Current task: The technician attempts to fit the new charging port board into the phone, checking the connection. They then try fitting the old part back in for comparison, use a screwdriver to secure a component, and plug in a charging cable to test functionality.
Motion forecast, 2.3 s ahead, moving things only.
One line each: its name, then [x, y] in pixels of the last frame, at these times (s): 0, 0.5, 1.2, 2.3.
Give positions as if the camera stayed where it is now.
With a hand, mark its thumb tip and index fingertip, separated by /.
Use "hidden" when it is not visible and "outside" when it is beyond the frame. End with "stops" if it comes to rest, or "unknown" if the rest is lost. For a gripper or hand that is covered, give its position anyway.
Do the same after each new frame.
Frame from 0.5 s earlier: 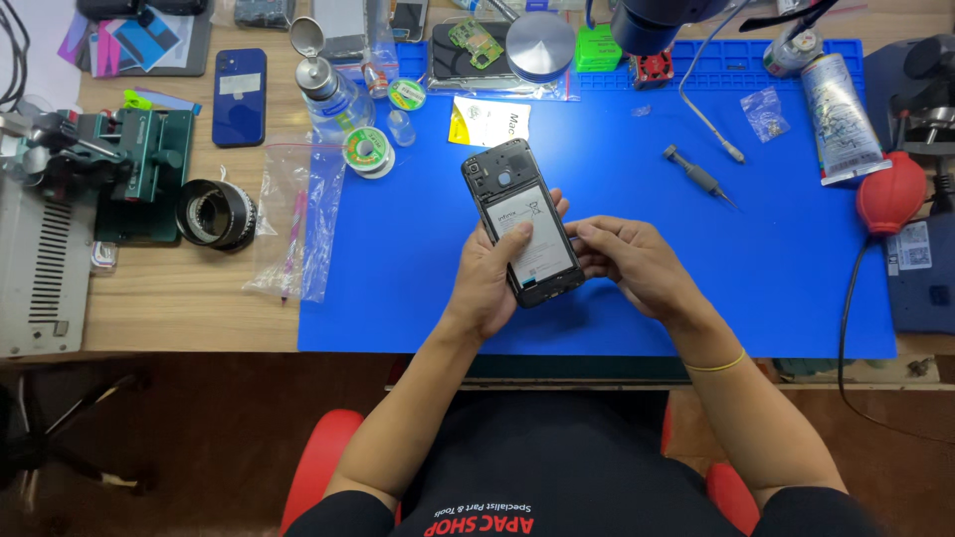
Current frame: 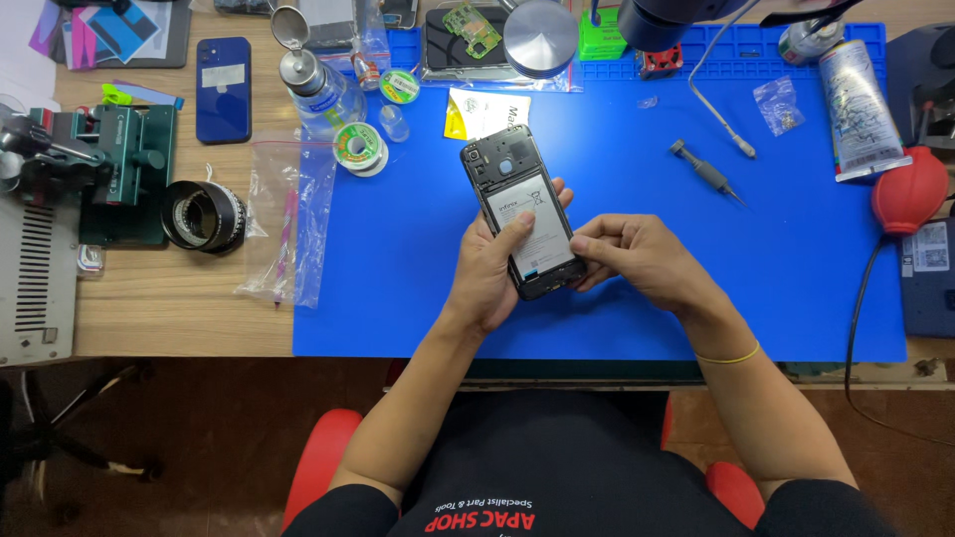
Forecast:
black smartphone with exposed battery: [522, 215] [508, 202] [497, 186] [514, 195]
left hand: [536, 213]/[537, 180] [524, 200]/[516, 165] [513, 189]/[498, 151] [542, 203]/[534, 160]
right hand: [572, 243]/[564, 245] [570, 236]/[553, 228] [565, 214]/[551, 205] [941, 35]/[929, 23]

